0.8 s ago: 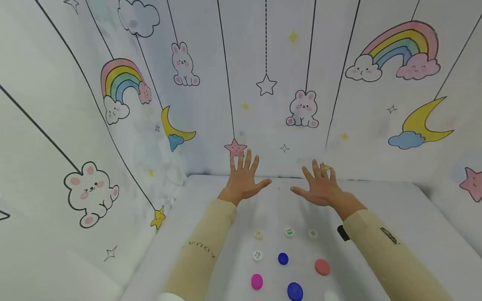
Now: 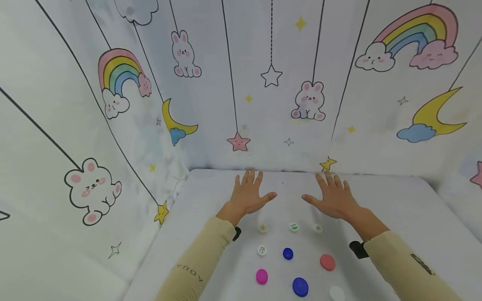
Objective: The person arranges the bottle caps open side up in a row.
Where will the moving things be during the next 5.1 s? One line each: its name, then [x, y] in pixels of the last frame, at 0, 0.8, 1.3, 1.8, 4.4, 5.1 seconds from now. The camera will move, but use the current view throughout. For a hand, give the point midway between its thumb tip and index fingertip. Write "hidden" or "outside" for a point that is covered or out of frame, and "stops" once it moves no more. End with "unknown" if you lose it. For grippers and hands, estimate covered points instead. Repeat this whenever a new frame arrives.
right hand: [313, 186] [305, 199] [286, 227] [274, 254] unknown

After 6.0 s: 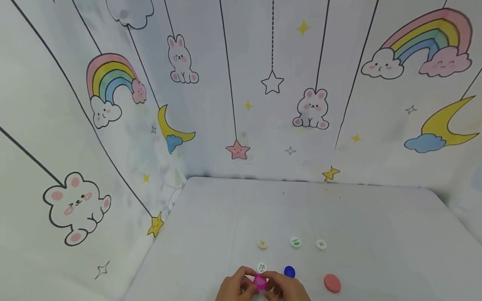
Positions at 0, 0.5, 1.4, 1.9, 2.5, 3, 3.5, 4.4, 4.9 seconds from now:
magenta bottle cap: [261, 282] [261, 284] [262, 289] [260, 294] stops
left hand: [259, 283] [261, 287] [264, 294] [261, 299] [260, 300] [260, 298] [268, 295] outside outside
right hand: [262, 288] [263, 287] [263, 293] [262, 299] [260, 299] [262, 296] [276, 291] outside outside

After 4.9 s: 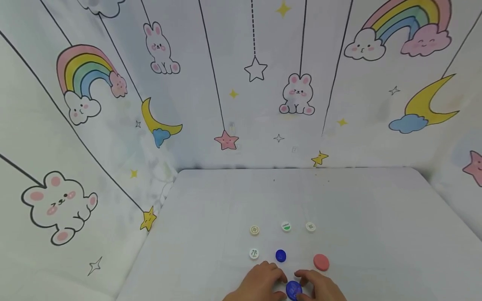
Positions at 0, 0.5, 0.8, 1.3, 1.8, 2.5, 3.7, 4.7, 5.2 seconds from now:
large blue bottle cap: [294, 290] [294, 290] [293, 289] [290, 288] [291, 282] [289, 275] [286, 262] [286, 267] [287, 272]
left hand: [288, 292] [289, 293] [289, 292] [288, 291] [290, 285] [289, 278] [284, 263] [285, 266] [288, 276]
right hand: [296, 289] [296, 292] [296, 294] [294, 294] [293, 289] [292, 281] [290, 265] [290, 272] [292, 277]

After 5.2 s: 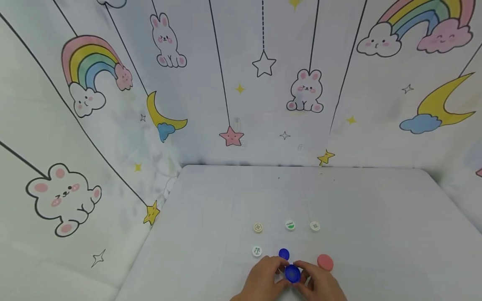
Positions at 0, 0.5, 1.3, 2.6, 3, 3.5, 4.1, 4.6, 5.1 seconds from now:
left hand: [291, 276] [291, 281] [289, 282] [310, 279] [320, 286] [329, 294] [334, 297] stops
right hand: [295, 277] [294, 282] [291, 284] [311, 279] [326, 282] [339, 290] [340, 299] stops

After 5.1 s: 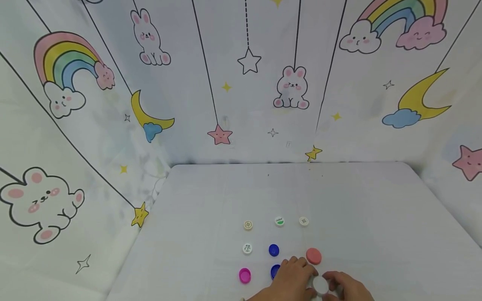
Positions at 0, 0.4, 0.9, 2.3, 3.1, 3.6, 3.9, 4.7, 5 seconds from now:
large white bottle cap: [320, 285] [320, 280] [320, 272] [318, 268] [320, 270] [320, 275] [319, 279] stops
left hand: [320, 287] [321, 282] [321, 274] [314, 262] [319, 272] [318, 277] [318, 281] [317, 285] [317, 285]
right hand: [325, 290] [326, 285] [326, 278] [322, 272] [325, 273] [324, 279] [323, 283] [321, 287] [321, 287]

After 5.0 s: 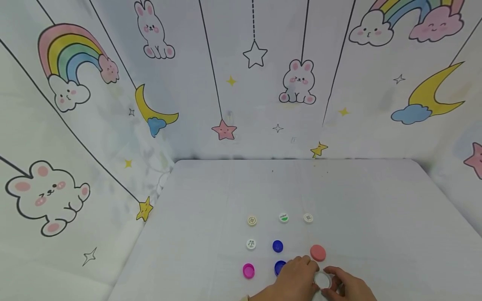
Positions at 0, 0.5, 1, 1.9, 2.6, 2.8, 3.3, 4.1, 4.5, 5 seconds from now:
coral pink bottle cap: [318, 253] [318, 253] [318, 253] [318, 252] [317, 250] [317, 250] [317, 250] [318, 242] stops
left hand: [321, 283] [321, 282] [320, 273] [315, 251] [313, 253] [313, 251] [314, 250] [315, 242] [314, 241] [315, 236]
right hand: [325, 285] [325, 283] [328, 273] [324, 255] [319, 253] [320, 253] [319, 253] [321, 244] [320, 242] [319, 239]

